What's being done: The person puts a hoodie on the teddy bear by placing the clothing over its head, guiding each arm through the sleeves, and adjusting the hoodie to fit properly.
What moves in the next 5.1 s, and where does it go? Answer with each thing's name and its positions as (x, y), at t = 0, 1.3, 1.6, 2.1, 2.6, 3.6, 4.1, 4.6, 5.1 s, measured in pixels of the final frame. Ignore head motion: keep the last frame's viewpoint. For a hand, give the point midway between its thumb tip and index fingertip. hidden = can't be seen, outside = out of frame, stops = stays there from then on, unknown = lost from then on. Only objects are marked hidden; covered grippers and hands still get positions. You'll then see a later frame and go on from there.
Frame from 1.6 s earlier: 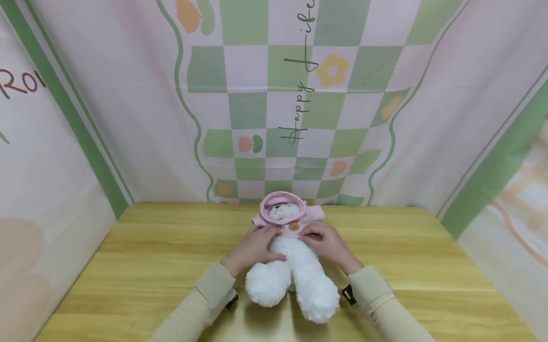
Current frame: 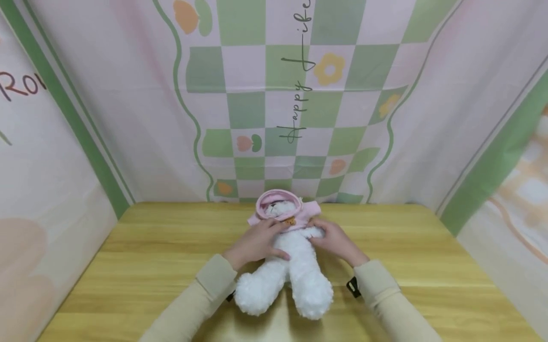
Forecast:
white teddy bear: (292, 247) (310, 242) (308, 242) (303, 245) (290, 242) (280, 240) (278, 241) (274, 241) (282, 242)
pink hoodie: (284, 211) (289, 198) (286, 200) (282, 200) (272, 198) (259, 193) (251, 199) stops
left hand: (302, 242) (310, 231) (302, 233) (288, 218) (278, 203) (285, 221) (280, 229) (277, 219) (294, 223)
right hand: (319, 234) (323, 213) (318, 217) (320, 216) (312, 221) (304, 225) (295, 233) (291, 229) (305, 214)

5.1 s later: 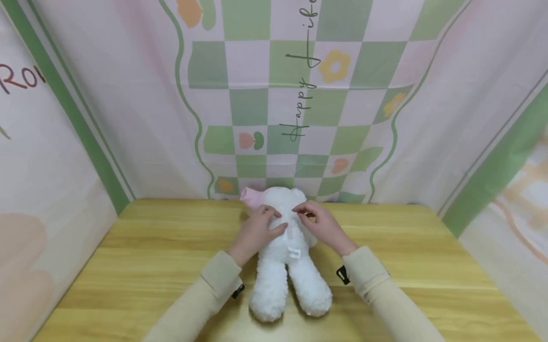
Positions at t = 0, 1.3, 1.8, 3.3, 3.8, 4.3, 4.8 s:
white teddy bear: (283, 241) (282, 254) (283, 254) stops
pink hoodie: (252, 198) (248, 203) (263, 204) (281, 214) (283, 219) (282, 216) (279, 216)
left hand: (295, 222) (290, 214) (288, 219) (288, 218) (287, 224) (292, 239) (294, 236)
right hand: (307, 213) (302, 210) (302, 210) (301, 217) (302, 223) (301, 218) (303, 226)

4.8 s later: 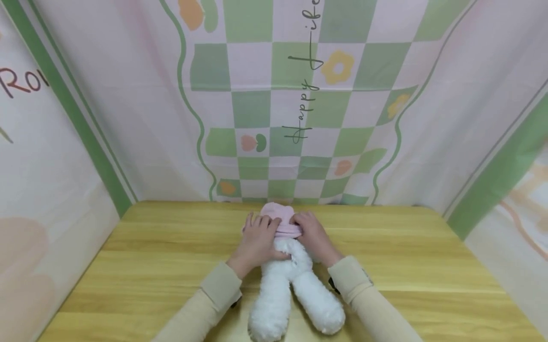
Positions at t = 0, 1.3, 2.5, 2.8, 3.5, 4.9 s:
pink hoodie: (282, 219) (287, 224) (287, 225) (288, 229) (288, 231) (297, 235)
left hand: (297, 238) (296, 237) (297, 233) (297, 236) (296, 236) (303, 248)
right hand: (306, 229) (306, 221) (304, 223) (306, 230) (312, 236) (307, 215)

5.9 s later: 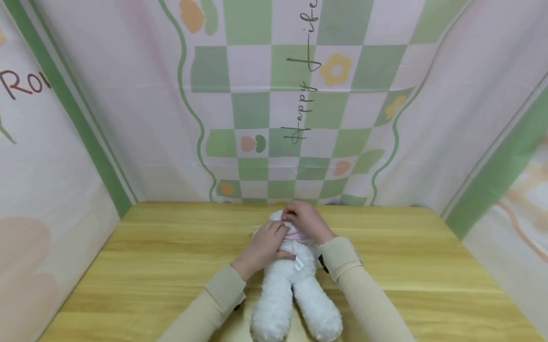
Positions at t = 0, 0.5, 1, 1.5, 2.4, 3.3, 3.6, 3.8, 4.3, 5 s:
white teddy bear: (293, 264) (296, 264) (292, 260) (292, 260) (286, 258) (287, 255) (288, 254) (288, 253) (294, 251) (292, 250)
pink hoodie: (294, 234) (301, 237) (296, 227) (294, 229) (287, 232) (289, 226) (289, 224) (290, 223) (291, 220) (293, 217)
left hand: (305, 244) (306, 252) (303, 230) (304, 205) (289, 202) (287, 225) (292, 247) (294, 248) (300, 243) (296, 225)
right hand: (295, 217) (302, 206) (313, 209) (321, 225) (316, 237) (321, 226) (324, 227) (324, 227) (320, 226) (314, 227)

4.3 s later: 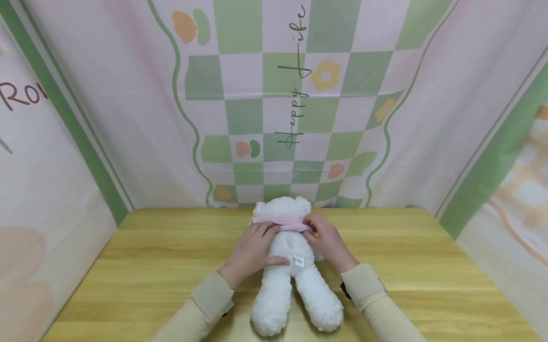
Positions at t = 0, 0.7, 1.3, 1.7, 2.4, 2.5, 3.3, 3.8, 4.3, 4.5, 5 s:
white teddy bear: (289, 253) (288, 252) (286, 252) (287, 252) (287, 256) (287, 256) (283, 252) (281, 250) (281, 249) (279, 246) (277, 244)
pink hoodie: (287, 222) (288, 220) (287, 220) (289, 220) (284, 227) (284, 227) (278, 231) (277, 227) (279, 230) (276, 228) (277, 225)
left hand: (295, 245) (291, 228) (292, 229) (289, 229) (287, 236) (284, 236) (276, 247) (281, 251) (279, 246) (276, 246) (290, 239)
right hand: (316, 227) (309, 229) (307, 229) (307, 231) (306, 236) (305, 240) (303, 250) (302, 247) (302, 247) (305, 237) (303, 233)

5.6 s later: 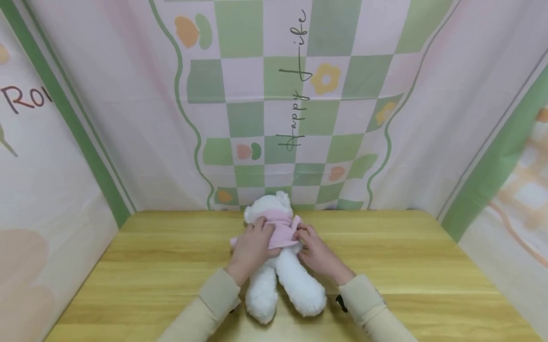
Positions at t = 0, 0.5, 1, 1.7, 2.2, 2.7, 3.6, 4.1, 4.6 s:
white teddy bear: (276, 248) (279, 249) (281, 254) (282, 251) (281, 251) (284, 253) (291, 261) (296, 262) (299, 263)
pink hoodie: (277, 231) (277, 231) (279, 238) (279, 235) (278, 234) (282, 235) (296, 241) (299, 243) (304, 245)
left hand: (289, 239) (274, 202) (273, 209) (266, 206) (272, 204) (267, 210) (289, 233) (285, 230) (294, 253)
right hand: (308, 248) (317, 248) (320, 248) (327, 253) (306, 244) (314, 251) (316, 210) (311, 211) (316, 211)

